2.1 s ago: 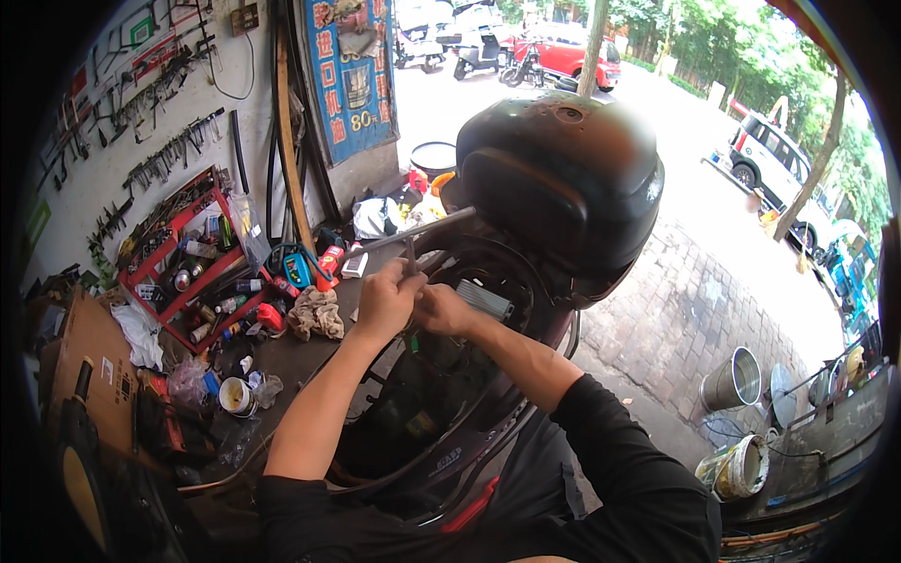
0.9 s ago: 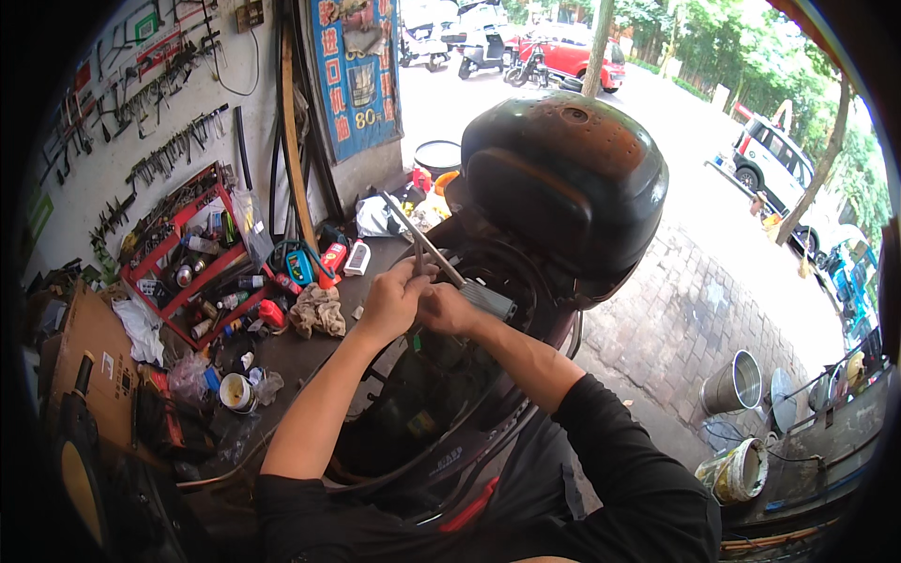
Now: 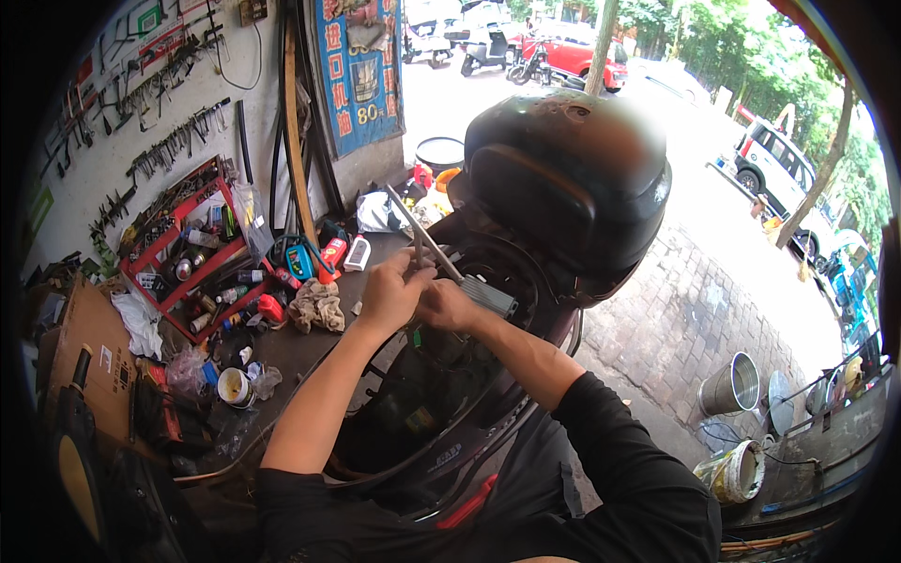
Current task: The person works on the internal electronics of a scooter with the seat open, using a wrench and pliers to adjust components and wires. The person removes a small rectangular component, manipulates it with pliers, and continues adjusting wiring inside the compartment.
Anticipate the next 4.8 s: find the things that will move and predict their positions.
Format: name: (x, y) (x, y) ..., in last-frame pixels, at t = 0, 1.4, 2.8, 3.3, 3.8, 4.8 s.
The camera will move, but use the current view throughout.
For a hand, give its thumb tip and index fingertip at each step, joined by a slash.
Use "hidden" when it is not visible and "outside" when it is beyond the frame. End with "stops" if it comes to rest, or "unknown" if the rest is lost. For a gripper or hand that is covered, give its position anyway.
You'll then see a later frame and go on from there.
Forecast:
metal T-handle socket wrench: (420, 253) (425, 253) (420, 258) (420, 252) (407, 249) (394, 253)

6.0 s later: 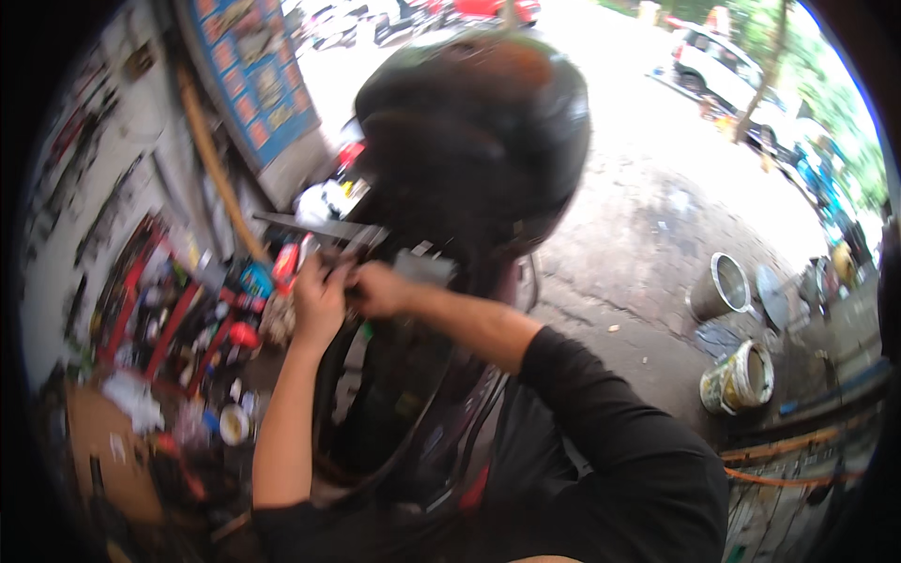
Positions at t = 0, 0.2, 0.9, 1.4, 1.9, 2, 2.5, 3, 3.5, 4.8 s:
metal T-handle socket wrench: (329, 251) (326, 247) (345, 242) (344, 250) (355, 216) (345, 225) (359, 212) (355, 230) (360, 218) (367, 247)
left hand: (343, 265)/(339, 257) (355, 265)/(326, 265) (377, 329)/(369, 320) (377, 323)/(366, 325) (370, 323)/(359, 318) (360, 329)/(354, 322) (270, 369)/(270, 366) (283, 505)/(279, 503) (244, 425)/(239, 419) (383, 270)/(350, 247)
right hand: (342, 305)/(335, 290) (342, 304)/(347, 292) (340, 290)/(336, 280) (339, 292)/(335, 281) (345, 271)/(343, 266) (341, 276)/(341, 272) (351, 268)/(355, 270) (355, 281)/(357, 283) (357, 280)/(363, 284) (370, 310)/(358, 304)

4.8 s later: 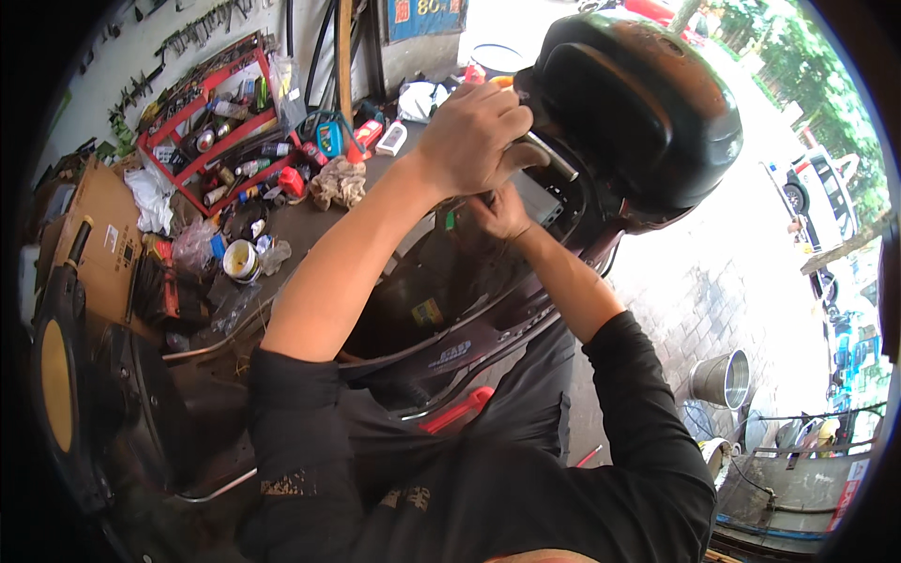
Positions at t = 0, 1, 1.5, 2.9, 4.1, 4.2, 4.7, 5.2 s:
metal T-handle socket wrench: (515, 141) (508, 143) (512, 147) (485, 138) (499, 150) (503, 149) (507, 139) (505, 156)
left hand: (546, 162)/(518, 127) (561, 169)/(517, 133) (558, 164)/(522, 133) (509, 128)/(509, 100) (492, 134)/(478, 126) (494, 135)/(479, 130) (502, 146)/(492, 139) (503, 153)/(485, 134)
right hand: (469, 201)/(461, 189) (467, 204)/(462, 190) (469, 207)/(461, 192) (448, 124)/(507, 83) (473, 136)/(492, 92) (477, 139)/(494, 94) (510, 97)/(511, 98) (518, 116)/(521, 114)

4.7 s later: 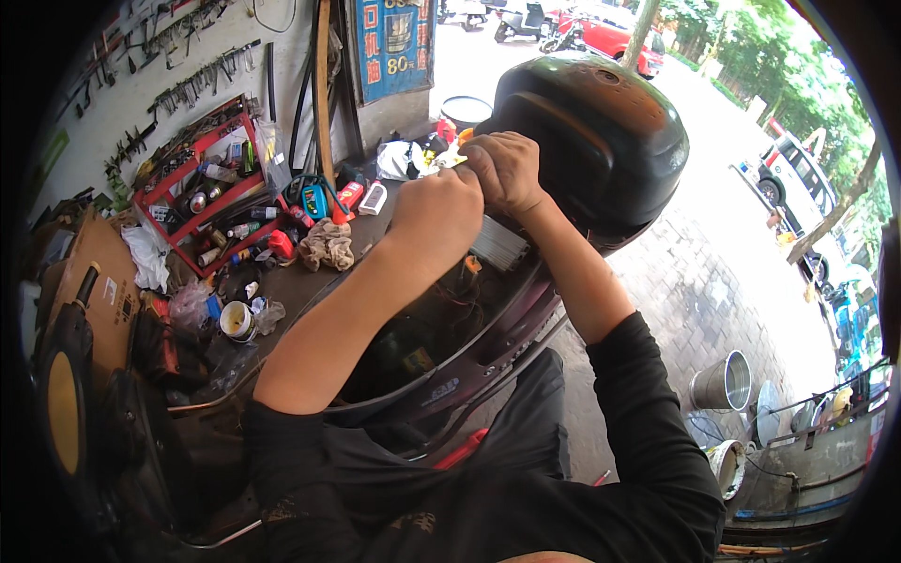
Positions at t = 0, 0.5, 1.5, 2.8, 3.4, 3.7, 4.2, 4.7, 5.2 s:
metal T-handle socket wrench: (467, 190) (467, 204) (435, 196) (464, 205) (473, 214) (475, 217) (494, 235) (467, 244) (422, 171)
left hand: (464, 196)/(455, 192) (465, 202)/(449, 188) (396, 170)/(397, 145) (448, 177)/(427, 170) (463, 205)/(448, 164) (466, 210)/(454, 164) (495, 264)/(493, 206) (449, 247)/(457, 212) (421, 166)/(428, 129)
right hand: (466, 153)/(468, 153) (474, 168)/(477, 166) (438, 166)/(444, 157) (459, 181)/(485, 189) (466, 158)/(477, 172) (465, 154)/(468, 166) (508, 195)/(507, 200) (475, 224)/(497, 215) (429, 185)/(440, 161)

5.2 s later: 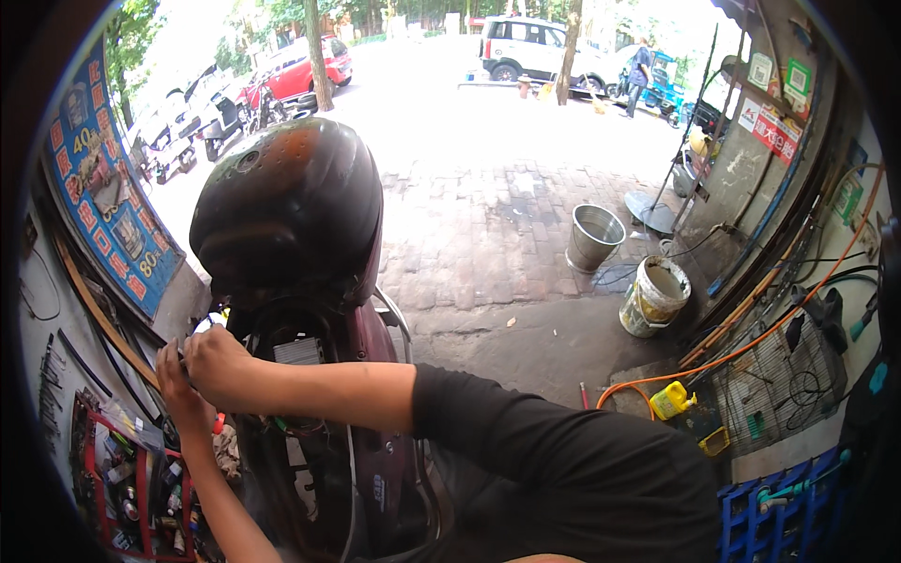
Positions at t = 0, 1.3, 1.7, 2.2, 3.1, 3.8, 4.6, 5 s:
metal T-handle socket wrench: (200, 374) (222, 391) (225, 374) (239, 365) (255, 356) (230, 337) (226, 336) (240, 351)
left hand: (199, 368)/(175, 341) (212, 396)/(185, 370) (222, 395)/(197, 372) (255, 380)/(209, 350) (274, 361)/(250, 338) (262, 358)/(204, 325) (235, 357)/(189, 333) (263, 380)/(243, 369)
right hand: (212, 381)/(202, 356) (215, 382)/(202, 348) (209, 366)/(214, 350) (204, 351)/(216, 345) (218, 327)/(209, 311) (223, 306)/(201, 322) (222, 296)/(206, 326) (215, 305)/(201, 340)

